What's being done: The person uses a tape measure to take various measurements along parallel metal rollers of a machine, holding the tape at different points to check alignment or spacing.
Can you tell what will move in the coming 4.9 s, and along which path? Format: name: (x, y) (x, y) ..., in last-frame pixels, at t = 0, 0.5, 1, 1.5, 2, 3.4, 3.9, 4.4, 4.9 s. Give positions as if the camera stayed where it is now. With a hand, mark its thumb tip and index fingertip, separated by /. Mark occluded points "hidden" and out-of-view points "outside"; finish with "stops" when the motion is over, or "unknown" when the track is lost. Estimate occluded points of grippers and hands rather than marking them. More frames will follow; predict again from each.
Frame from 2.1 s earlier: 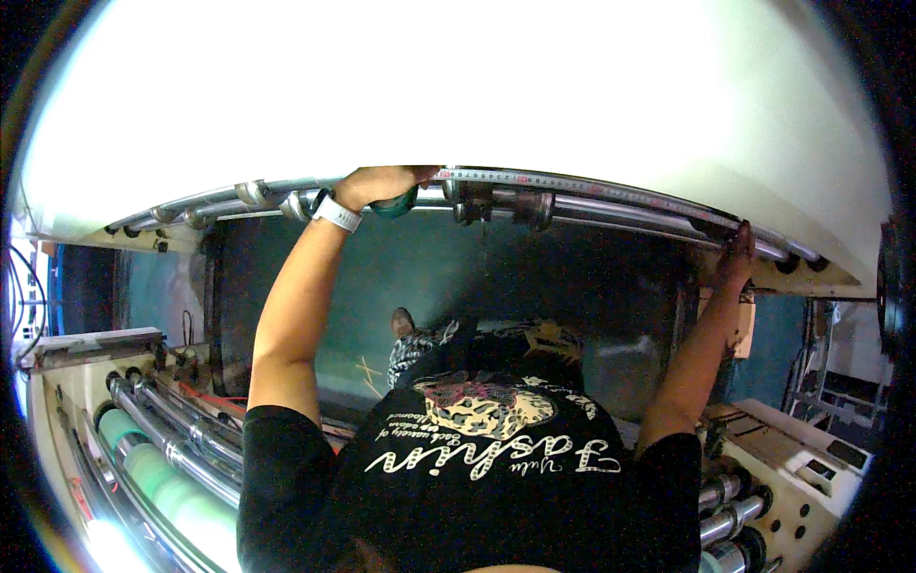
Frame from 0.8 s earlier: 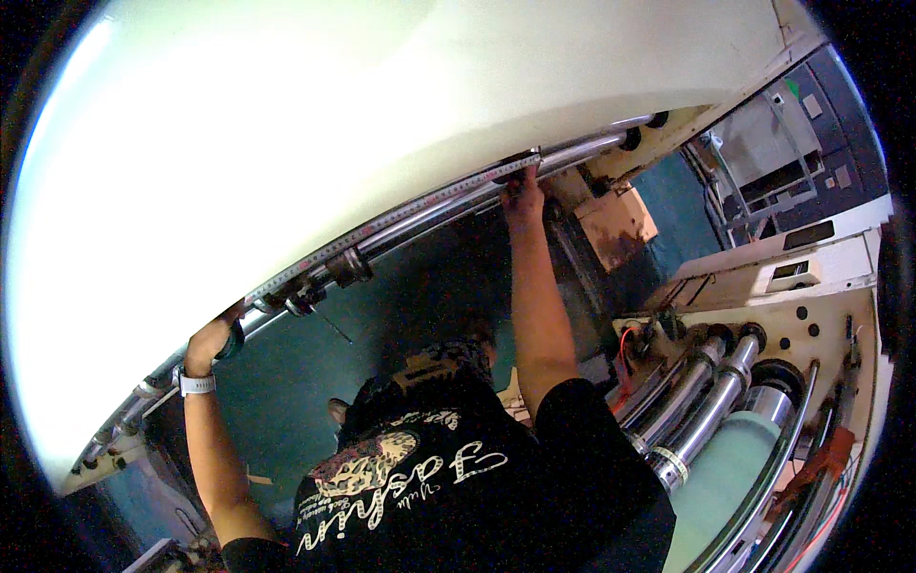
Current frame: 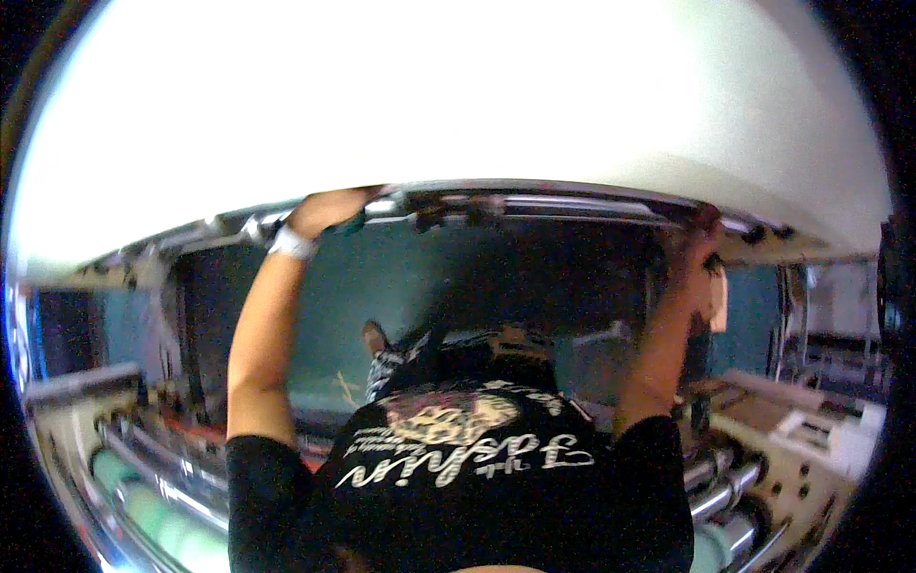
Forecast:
green tape measure: (348, 222) (368, 218) (372, 218) (369, 219) (367, 218) (362, 219) (372, 216) stops

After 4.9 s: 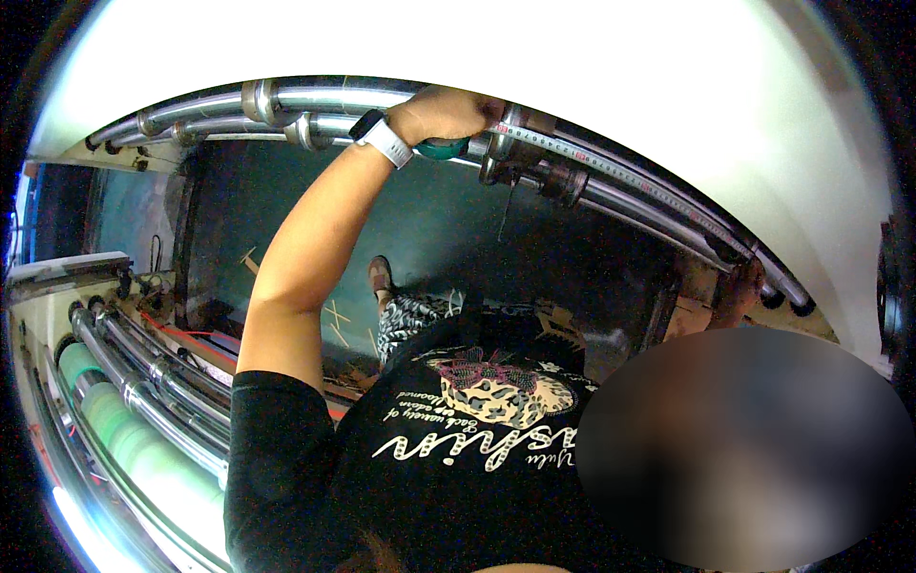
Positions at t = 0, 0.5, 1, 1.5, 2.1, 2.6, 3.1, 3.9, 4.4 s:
green tape measure: (442, 148) (446, 149) (431, 157) (391, 218) (394, 239) (396, 246) (383, 266) (362, 289) (334, 316)
silver hex key: hidden hidden hidden hidden (747, 296) (728, 265) (716, 267) (543, 232) (538, 210)
left hand: (492, 113)/(497, 107) (502, 118)/(506, 106) (500, 126)/(500, 111) (423, 203)/(424, 205) (424, 223)/(424, 224) (423, 227)/(424, 226) (412, 249)/(410, 249) (384, 273)/(387, 275) (362, 294)/(359, 294)
right hand: (740, 263)/(742, 254) (750, 265)/(750, 264) (739, 280)/(741, 272) (684, 300)/(685, 300) (721, 271)/(722, 266) (733, 264)/(741, 247) (715, 263)/(703, 261) (549, 248)/(553, 245) (541, 219)/(548, 220)

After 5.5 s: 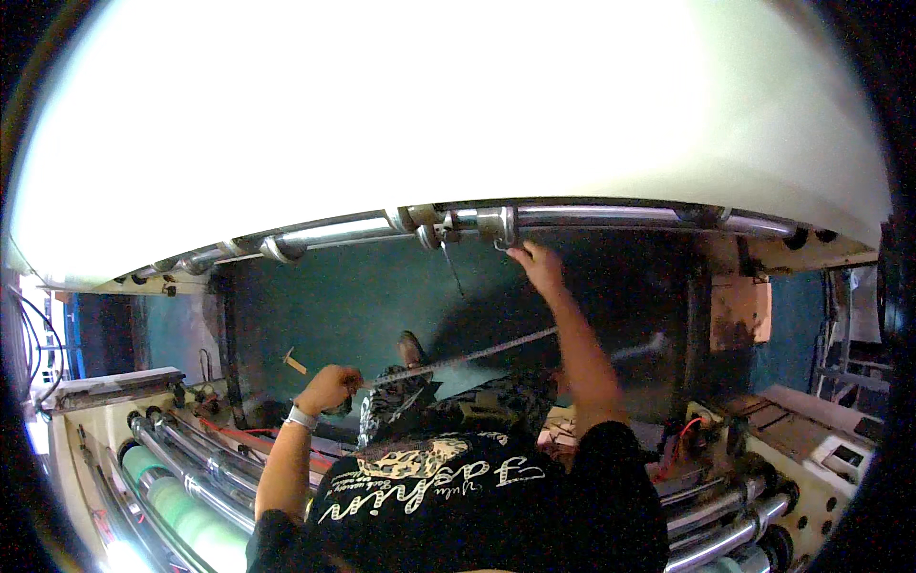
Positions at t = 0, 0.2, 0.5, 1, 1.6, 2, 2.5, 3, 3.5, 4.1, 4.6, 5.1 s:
green tape measure: (341, 404) (352, 395) (347, 396) (323, 383) (326, 356) (305, 373) (365, 294) (379, 261) (402, 254) stops
silver hex key: (502, 248) (506, 247) (531, 246) (539, 241) (678, 245) (692, 253) (711, 265) (703, 224) (697, 258) stops
long dark hex key: (452, 268) (452, 268) (452, 268) (452, 268) (452, 268) (447, 287) hidden hidden hidden hidden hidden hidden
metal shaft collar: (498, 225) (498, 225) (498, 225) (514, 221) (667, 227) stops
left hand: (357, 384)/(357, 383) (371, 377)/(370, 374) (362, 378)/(364, 375) (339, 368)/(341, 367) (342, 338)/(343, 339) (320, 350)/(322, 351) (376, 267)/(375, 269) (397, 233)/(399, 230) (417, 229)/(420, 225) stops
right hand: (508, 248)/(518, 251) (514, 251)/(530, 243) (504, 248)/(505, 260) (510, 221)/(511, 231) (659, 232)/(646, 239) (431, 248)/(432, 264) (694, 257)/(686, 255) (692, 223)/(693, 221) (717, 225)/(715, 227) (722, 227)/(719, 247) (724, 226)/(719, 242) (719, 224)/(715, 236)

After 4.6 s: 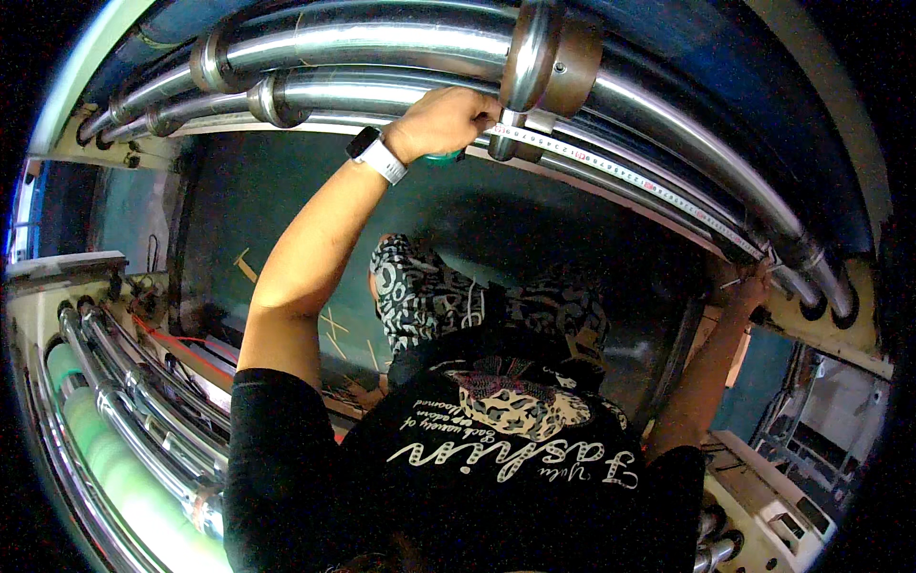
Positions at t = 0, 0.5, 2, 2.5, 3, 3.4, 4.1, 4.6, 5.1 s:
green tape measure: (444, 156) (445, 151) (440, 134) (435, 140) (450, 141) (451, 141) (461, 138) (434, 148) (405, 235)
silver hex key: (733, 281) (729, 277) hidden (716, 266) (729, 266) (729, 266) (731, 273) (716, 274) (710, 254)
left hand: (490, 124)/(493, 121) (490, 119)/(489, 117) (465, 110)/(467, 97) (485, 111)/(491, 108) (501, 109)/(494, 106) (495, 107)/(499, 108) (496, 107)/(501, 110) (482, 118)/(481, 118) (436, 221)/(432, 220)
right hand: (766, 257)/(757, 269) (761, 252)/(753, 262) (729, 237)/(729, 241) (746, 246)/(744, 241) (757, 242)/(756, 247) (761, 242)/(757, 245) (764, 245)/(762, 252) (747, 251)/(746, 247) (712, 266)/(713, 261)

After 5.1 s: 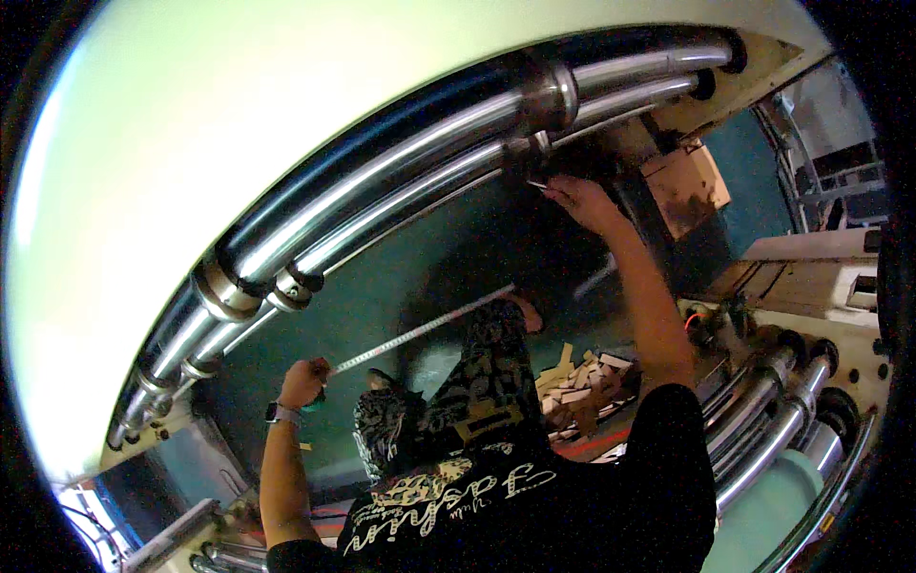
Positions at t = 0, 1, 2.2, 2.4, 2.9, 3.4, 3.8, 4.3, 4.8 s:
green tape measure: (315, 397) (337, 413) (309, 411) (304, 409) (214, 379) (237, 345) (258, 332) (262, 329) (196, 436)
silver hex key: (540, 185) (533, 167) (520, 197) (584, 201) (573, 174) (581, 165) (585, 160) (586, 156) hidden
long dark hex key: hidden hidden hidden hidden (619, 85) (626, 86) (631, 87) (637, 89) hidden
left hand: (324, 373)/(324, 373) (349, 389)/(349, 385) (317, 382)/(319, 388) (311, 379)/(313, 379) (222, 346)/(227, 346) (225, 310)/(224, 291) (229, 318)/(234, 312) (229, 318)/(235, 307) (192, 410)/(190, 403)
right hand: (550, 192)/(551, 184) (546, 164)/(548, 146) (504, 203)/(496, 215) (560, 204)/(555, 215) (581, 117)/(578, 119) (607, 103)/(601, 96) (599, 101)/(602, 95) (599, 99)/(602, 95) (419, 207)/(430, 208)

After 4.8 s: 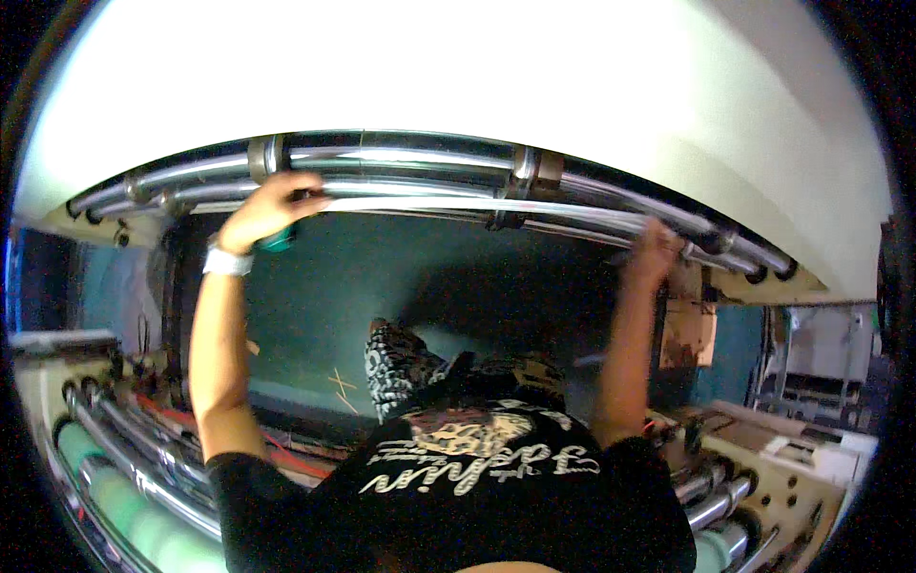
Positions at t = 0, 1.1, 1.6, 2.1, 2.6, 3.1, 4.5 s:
green tape measure: (279, 236) (249, 198) (248, 196) (249, 195) (246, 207) (101, 237) (156, 196)
silver hex key: hidden (533, 232) (539, 234) (540, 235) (533, 234) (316, 218) (343, 214)
long dark hex key: hidden (598, 186) (602, 187) (603, 187) (600, 185) (362, 151) (365, 143)
left hand: (327, 204)/(323, 196) (265, 159)/(267, 152) (262, 158)/(263, 150) (261, 159)/(263, 149) (255, 176)/(257, 169) (129, 217)/(131, 217) (147, 178)/(150, 177)
right hand: (648, 221)/(647, 225) (565, 185)/(567, 190) (568, 188)/(568, 186) (568, 189)/(573, 188) (562, 183)/(563, 183) (335, 162)/(338, 172) (357, 146)/(356, 170)

